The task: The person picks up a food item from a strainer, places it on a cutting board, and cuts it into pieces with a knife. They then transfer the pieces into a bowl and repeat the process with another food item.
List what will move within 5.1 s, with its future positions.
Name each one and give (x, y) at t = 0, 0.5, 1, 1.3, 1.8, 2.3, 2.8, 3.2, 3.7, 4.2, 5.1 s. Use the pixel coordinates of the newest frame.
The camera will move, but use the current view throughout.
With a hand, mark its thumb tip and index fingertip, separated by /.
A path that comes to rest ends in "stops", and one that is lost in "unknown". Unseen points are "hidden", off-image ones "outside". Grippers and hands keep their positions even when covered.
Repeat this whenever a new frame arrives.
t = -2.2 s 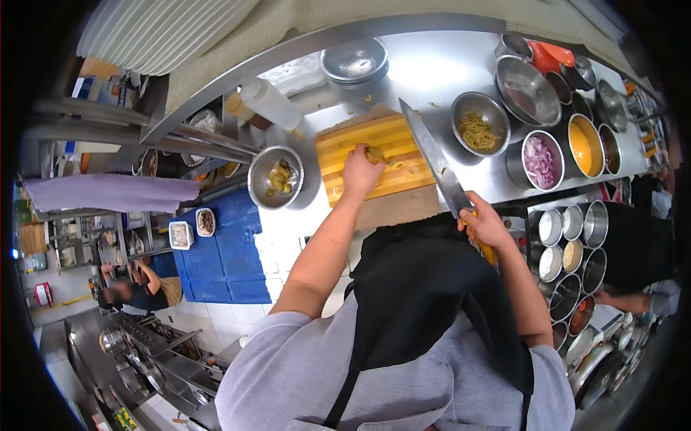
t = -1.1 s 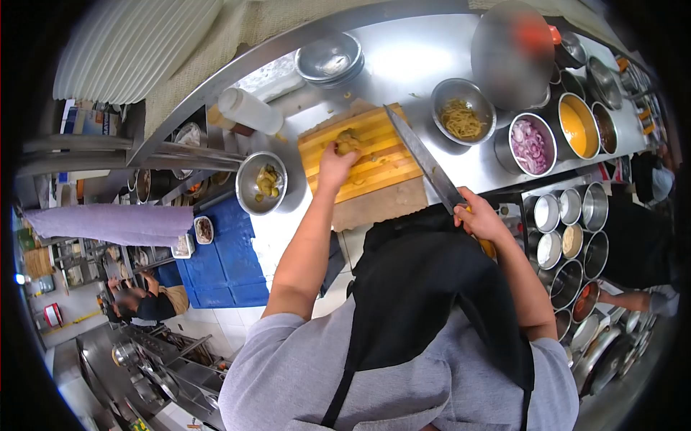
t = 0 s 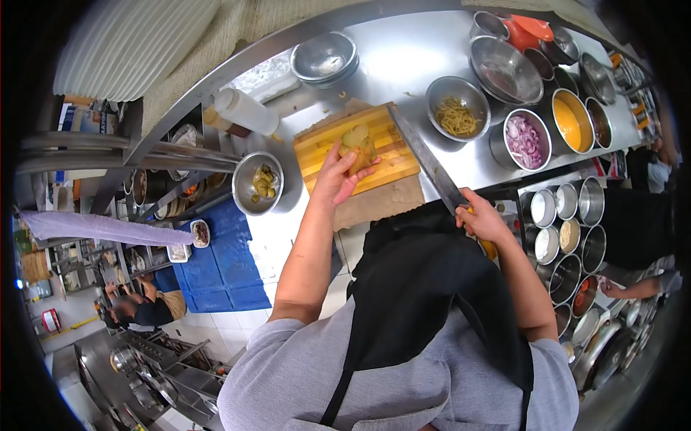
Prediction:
large chef's knife with yellow handle: (436, 173) (437, 177) (426, 177) (425, 176) (421, 181) (389, 207) (406, 179) (406, 182) (405, 181) (406, 183) (399, 191)
large green pickle: (357, 148) (339, 147) (346, 157) (347, 150) (334, 153) (299, 147) (357, 178) stops
left hand: (352, 155)/(359, 136) (342, 149)/(338, 138) (337, 149)/(339, 137) (343, 147)/(341, 130) (317, 151)/(337, 129) (311, 152)/(296, 135) (364, 195)/(360, 169) (360, 176)/(357, 163) (352, 179)/(349, 167) (357, 185)/(357, 176) (354, 190)/(350, 173)
right hand: (457, 211)/(454, 191) (457, 214)/(454, 196) (449, 211)/(445, 195) (448, 210)/(444, 196) (448, 213)/(443, 196) (424, 227)/(417, 213) (435, 209)/(431, 192) (431, 212)/(427, 198) (431, 212)/(428, 198) (431, 214)/(429, 199) (422, 220)/(420, 203)

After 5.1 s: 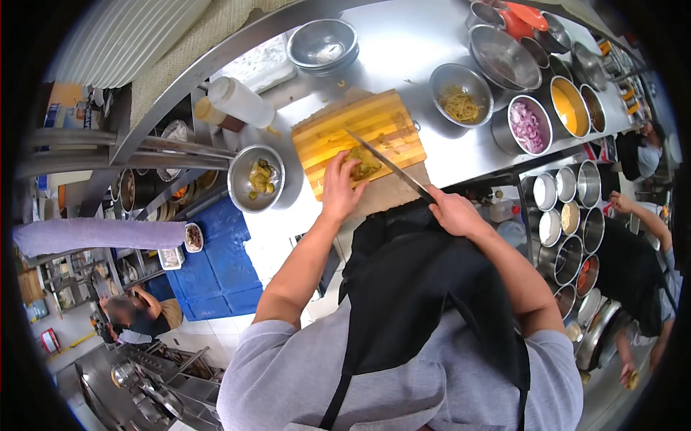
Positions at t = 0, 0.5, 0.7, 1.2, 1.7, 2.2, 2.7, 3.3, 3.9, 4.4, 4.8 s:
large chef's knife with yellow handle: (408, 179) (404, 177) (406, 181) (393, 174) (422, 161) (394, 178) (389, 183) (405, 163) (435, 149) (400, 152) (302, 174)
large green pickle: (362, 164) (358, 158) (356, 159) (356, 160) (340, 163) (345, 161) (343, 163) (336, 169) stops
small pickle end piece: hidden hidden hidden hidden (363, 147) (363, 147) (363, 147) (363, 147) (387, 136) hidden hidden
left hand: (361, 180)/(356, 162) (360, 165)/(352, 148) (359, 164)/(349, 148) (358, 166)/(350, 149) (339, 173)/(328, 161) (346, 164)/(334, 151) (344, 167)/(333, 157) (336, 176)/(325, 162) (391, 150)/(392, 142) (288, 155)/(287, 151) (296, 188)/(281, 164)
right hand: (434, 207)/(430, 191) (441, 208)/(433, 196) (444, 210)/(434, 198) (422, 201)/(415, 190) (449, 196)/(443, 179) (430, 209)/(425, 198) (428, 213)/(422, 202) (431, 197)/(431, 185) (450, 186)/(450, 169) (427, 182)/(416, 156) (343, 178)/(312, 166)

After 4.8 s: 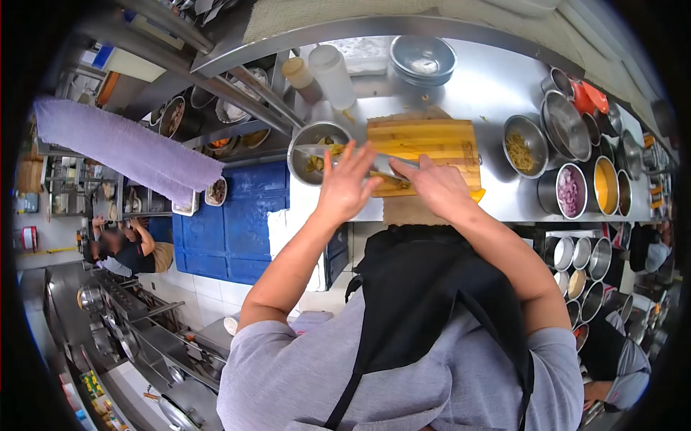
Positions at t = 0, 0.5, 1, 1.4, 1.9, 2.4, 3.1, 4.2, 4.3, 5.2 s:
large chef's knife with yellow handle: (383, 164) (497, 169) (487, 199) (465, 203) (468, 199) (475, 192) (457, 180) (450, 195) stops
large green pickle: (403, 174) (403, 174) (404, 155) (413, 155) (404, 158) (412, 152) (429, 172) stops
left hand: (371, 174)/(364, 148) (387, 177)/(385, 152) (401, 154)/(397, 138) (408, 161)/(408, 140) (405, 159)/(405, 144) (416, 161)/(413, 140) (425, 179)/(429, 164) stops
right hand: (421, 181)/(395, 160) (517, 222)/(515, 191) (499, 236)/(499, 213) (487, 235)/(482, 216) (488, 231)/(484, 214) (490, 226)/(489, 209) (480, 216)/(476, 205) (479, 239)/(473, 217) stops

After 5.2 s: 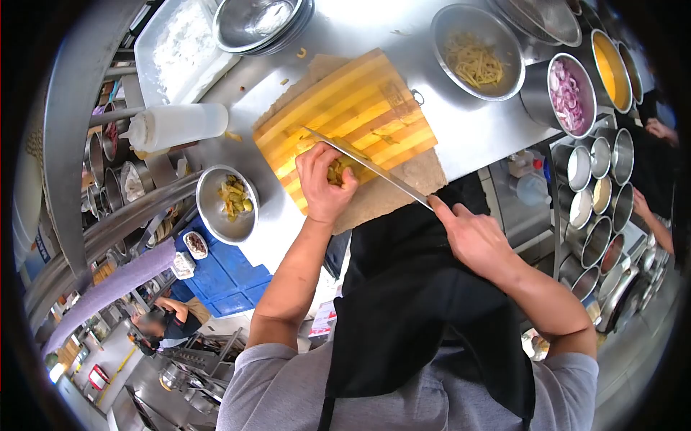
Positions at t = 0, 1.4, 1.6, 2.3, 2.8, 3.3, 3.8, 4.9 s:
large chef's knife with yellow handle: (393, 179) (384, 179) (389, 184) (387, 182) (385, 158) (380, 177) (368, 173) (376, 166)
right hand: (453, 227)/(437, 200) (446, 224)/(429, 195) (448, 232)/(432, 202) (444, 227)/(428, 201) (420, 186)/(406, 163) (437, 221)/(419, 193) (423, 214)/(407, 187) (431, 204)/(411, 179)

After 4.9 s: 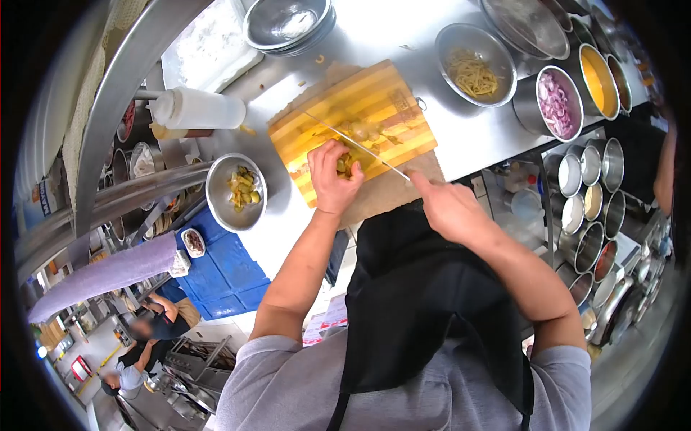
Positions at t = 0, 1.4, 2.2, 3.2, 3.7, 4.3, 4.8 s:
large chef's knife with yellow handle: (382, 161) (364, 145) (373, 149) (375, 151) (394, 170) (390, 186) (386, 182)
left hand: (355, 164)/(346, 150) (352, 165)/(344, 152) (355, 132)/(356, 121) (336, 141)/(351, 135) (355, 172)/(348, 161) (351, 170)/(343, 158) (351, 168)/(344, 157)
right hand: (432, 197)/(414, 174) (407, 177)/(391, 156) (413, 180)/(399, 159) (411, 184)/(398, 158) (442, 210)/(427, 184) (444, 232)/(425, 201) (436, 226)/(423, 198)

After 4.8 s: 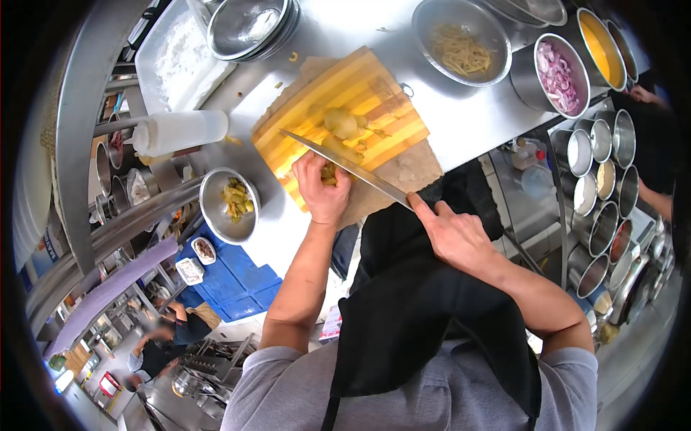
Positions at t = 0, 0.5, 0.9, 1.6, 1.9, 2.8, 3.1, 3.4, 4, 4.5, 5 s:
large chef's knife with yellow handle: (375, 181) (368, 172) (357, 163) (362, 141) (362, 140) (399, 147) (377, 175) (373, 183) (351, 166) (343, 155) (344, 143)
left hand: (338, 169)/(327, 159) (338, 166)/(328, 157) (337, 167)/(326, 156) (326, 163)/(313, 153) (332, 135)/(330, 129) (319, 151)/(314, 142) (338, 167)/(330, 158) (338, 169)/(327, 160) (338, 168)/(330, 157) (338, 167)/(330, 157) (332, 165)/(318, 151)
right hand: (433, 224)/(416, 195) (430, 216)/(407, 185) (417, 203)/(395, 175) (403, 168)/(387, 150) (408, 167)/(390, 147) (434, 184)/(423, 162) (430, 213)/(413, 187) (430, 227)/(414, 198) (408, 208)/(388, 179) (397, 195)/(382, 173) (395, 178)/(383, 162)

